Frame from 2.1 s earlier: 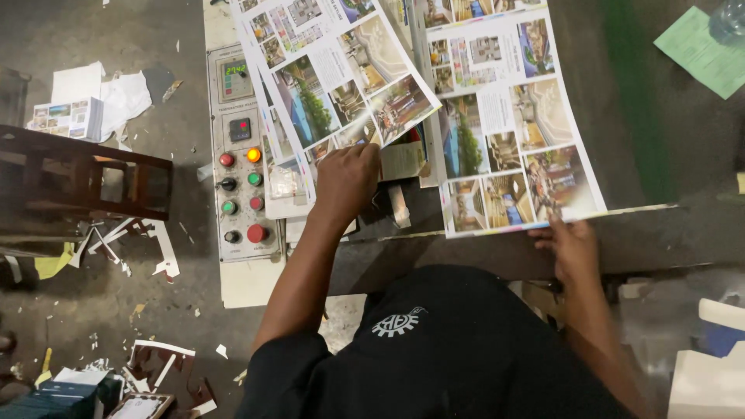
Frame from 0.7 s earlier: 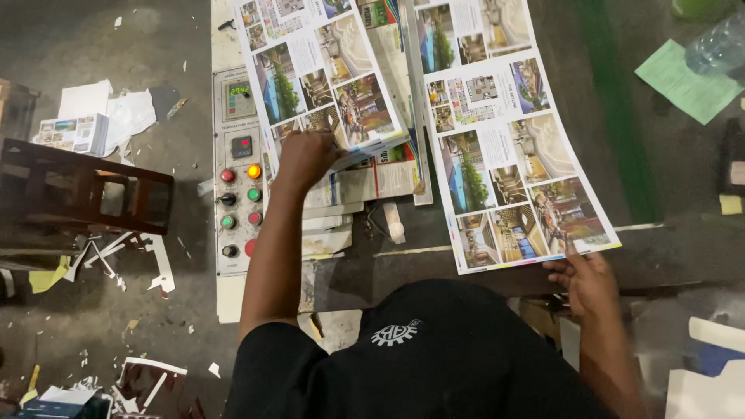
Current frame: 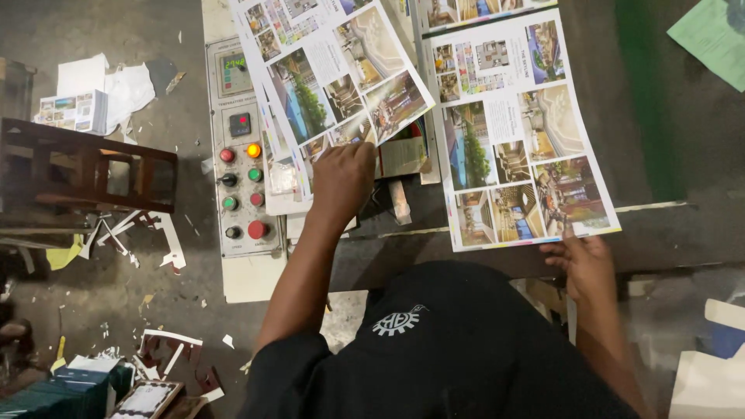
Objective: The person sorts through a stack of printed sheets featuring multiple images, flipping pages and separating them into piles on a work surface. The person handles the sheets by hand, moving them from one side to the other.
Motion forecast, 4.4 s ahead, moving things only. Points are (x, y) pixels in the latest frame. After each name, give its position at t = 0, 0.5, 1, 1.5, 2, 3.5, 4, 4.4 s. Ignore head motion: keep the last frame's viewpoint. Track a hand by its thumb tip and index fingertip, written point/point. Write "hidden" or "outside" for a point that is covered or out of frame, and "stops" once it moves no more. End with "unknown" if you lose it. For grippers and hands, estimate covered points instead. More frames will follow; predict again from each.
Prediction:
printed brochure sheet: (514, 128) (472, 71) (472, 71) (472, 71) (472, 71) hidden hidden hidden
printed brochure sheet: (335, 70) (326, 87) (415, 129) (516, 133) (526, 137) outside stops
printed brochure sheet: hidden (254, 72) (254, 72) (308, 46) (308, 34) (367, 83) (487, 94) (512, 130)
printed brochure sheet: hidden hidden hidden hidden hidden (280, 91) (313, 58) (305, 52)
left hand: (369, 155)/(367, 159) (389, 172)/(386, 165) (438, 194)/(437, 187) (344, 136)/(332, 123) (317, 97)/(318, 102) (430, 189)/(430, 171) (385, 156)/(372, 131) (318, 150)/(319, 145)
right hand: (567, 231)/(563, 229) (551, 199)/(550, 188) (517, 196)/(508, 192) (581, 224)/(576, 223) (583, 237)/(577, 234) (461, 179)/(453, 167) (546, 184)/(540, 180) (563, 211)/(561, 203)

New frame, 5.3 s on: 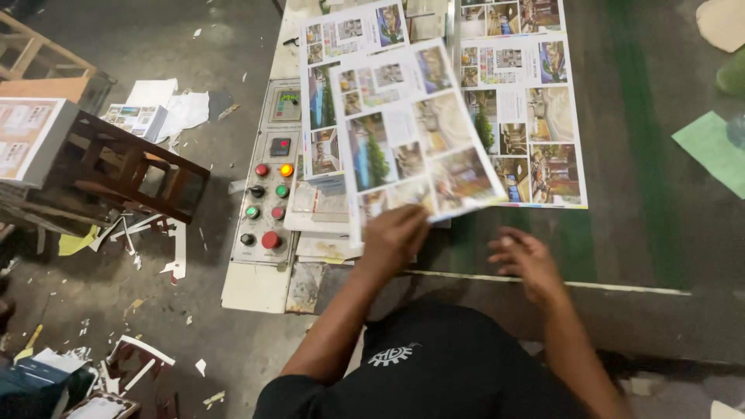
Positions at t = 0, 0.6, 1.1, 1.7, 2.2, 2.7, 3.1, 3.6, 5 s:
printed brochure sheet: (410, 134) (510, 170) (539, 191) (536, 174) (530, 90) (530, 90) (530, 90) (530, 90) hidden
printed brochure sheet: (343, 58) (353, 85) (357, 76) (388, 126) (409, 151) (496, 176) (541, 209) (533, 199) (521, 92)
printed brochure sheet: hidden hidden hidden hidden (340, 112) (340, 112) (383, 110) (398, 108) (530, 188)
left hand: (426, 224)/(424, 215) (377, 167)/(363, 142) (356, 148)/(356, 148) (391, 202)/(393, 195) (439, 239)/(440, 229) (410, 193)/(412, 187) (379, 181)/(365, 177) (382, 168)/(378, 155) (392, 191)/(378, 167)
right hand: (511, 237)/(505, 229) (558, 256)/(553, 250) (580, 291)/(576, 284) (562, 266)/(559, 264) (516, 247)/(511, 237) (554, 262)/(550, 255) (588, 305)/(587, 299) (565, 301)/(562, 296) (575, 284)/(570, 280)

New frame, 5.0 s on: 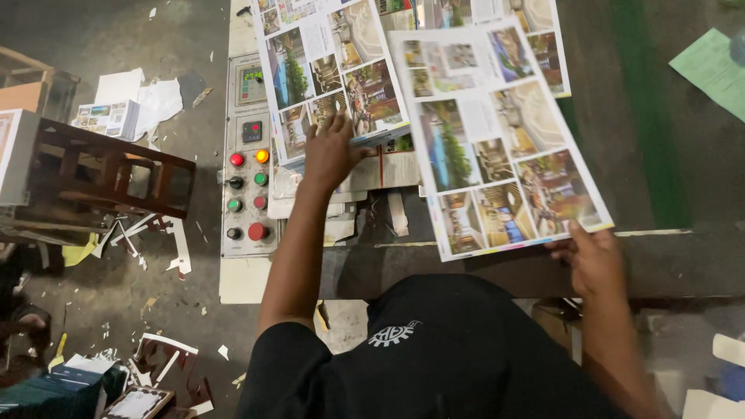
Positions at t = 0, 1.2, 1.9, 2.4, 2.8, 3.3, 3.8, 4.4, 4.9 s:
printed brochure sheet: (495, 140) (508, 72) (508, 72) (508, 72) (508, 72) hidden hidden hidden hidden
printed brochure sheet: (326, 56) (343, 87) (451, 139) (534, 149) (527, 149) (513, 106) (499, 16) stops
printed brochure sheet: hidden hidden (308, 64) (332, 57) (333, 50) (352, 75) (439, 117) (528, 151) (532, 154)
printed brochure sheet: hidden hidden hidden hidden hidden hidden (313, 56) (331, 54) (322, 45)
left hand: (372, 150)/(353, 125) (380, 170)/(379, 164) (410, 168)/(403, 169) (352, 138)/(342, 131) (339, 115)/(338, 121) (383, 154)/(380, 152) (479, 225)/(480, 209) (365, 142)/(357, 127) (336, 110)/(338, 113)
right hand: (573, 222)/(568, 219) (561, 209)/(561, 201) (549, 211)/(542, 207) (609, 246)/(604, 244) (595, 254)/(591, 252) (569, 206)/(565, 203) (508, 207)/(499, 200) (594, 238)/(591, 231) (592, 249)/(592, 241)

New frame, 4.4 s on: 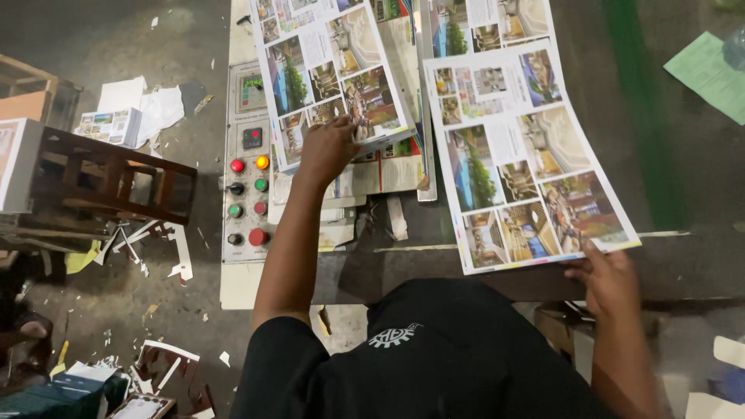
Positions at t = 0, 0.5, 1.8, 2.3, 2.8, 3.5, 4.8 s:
printed brochure sheet: (521, 157) (525, 160) (475, 36) (475, 36) (475, 36) hidden hidden
printed brochure sheet: (328, 64) (318, 55) (408, 130) (514, 145) (518, 154) (497, 96) (497, 96)
printed brochure sheet: hidden hidden (294, 66) (321, 68) (316, 57) (382, 118) (520, 161)
printed brochure sheet: hidden hidden hidden hidden hidden (283, 84) (337, 65)
left hand: (362, 149)/(354, 134) (333, 118)/(335, 121) (461, 230)/(459, 220) (364, 145)/(351, 123) (334, 114)/(334, 122) (431, 210)/(427, 204) (351, 131)/(351, 140)
right hand: (590, 242)/(587, 236) (588, 254)/(588, 245) (484, 214)/(475, 208) (576, 236)/(570, 233) (573, 252)/(568, 248) (528, 220)/(519, 214) (589, 259)/(589, 251)

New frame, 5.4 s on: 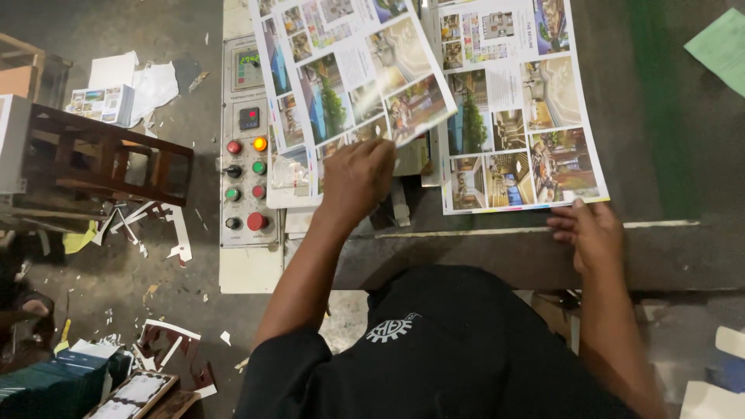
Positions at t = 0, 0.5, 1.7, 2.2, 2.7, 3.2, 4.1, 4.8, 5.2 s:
printed brochure sheet: (518, 102) (528, 58) (528, 58) hidden hidden hidden hidden hidden hidden
printed brochure sheet: (353, 72) (433, 108) (530, 141) (514, 99) (490, 7) (490, 7) (490, 7) hidden hidden
printed brochure sheet: hidden (304, 50) (341, 56) (341, 68) (422, 111) (517, 132) (536, 128) (517, 33) (517, 33)
printed brochure sheet: hidden hidden hidden hidden (298, 53) (325, 41) (345, 61) (379, 94) (446, 119)
left hand: (394, 155)/(391, 152) (475, 215)/(473, 202) (355, 123)/(351, 132) (381, 148)/(378, 147) (483, 225)/(476, 214) (374, 121)/(359, 98) (372, 133)/(367, 139) (438, 189)/(435, 178) (437, 165)/(436, 166)
right hand: (576, 201)/(572, 197) (508, 198)/(499, 193) (589, 247)/(583, 242) (567, 199)/(563, 199) (505, 206)/(496, 199) (592, 219)/(590, 220) (590, 229)/(586, 222) (522, 200)/(516, 189) (533, 197)/(523, 195)

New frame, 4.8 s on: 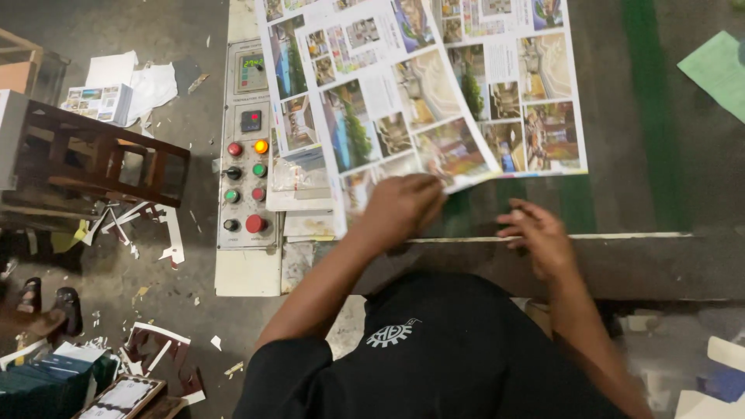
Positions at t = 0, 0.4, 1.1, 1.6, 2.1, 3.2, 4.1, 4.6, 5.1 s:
printed brochure sheet: (390, 105) (452, 130) (540, 148) (525, 128) (528, 85) (528, 85) hidden hidden hidden
printed brochure sheet: (289, 64) (289, 64) (345, 40) (368, 67) (410, 105) (547, 149) (524, 102) (539, 73) (539, 73)
printed brochure sheet: hidden hidden hidden hidden (298, 64) (343, 45) (370, 75) (437, 120) (537, 140)
left hand: (442, 198)/(439, 188) (440, 175)/(439, 176) (350, 107)/(346, 111) (389, 129)/(383, 139) (449, 196)/(446, 188) (361, 114)/(351, 114) (397, 149)/(393, 150) (490, 224)/(483, 215) (385, 130)/(371, 102)
right hand: (522, 212)/(517, 202) (534, 209)/(524, 208) (595, 252)/(588, 247) (567, 224)/(562, 218) (536, 217)/(530, 206) (608, 254)/(602, 252) (572, 204)/(569, 200) (515, 209)/(504, 206) (596, 234)/(589, 229)

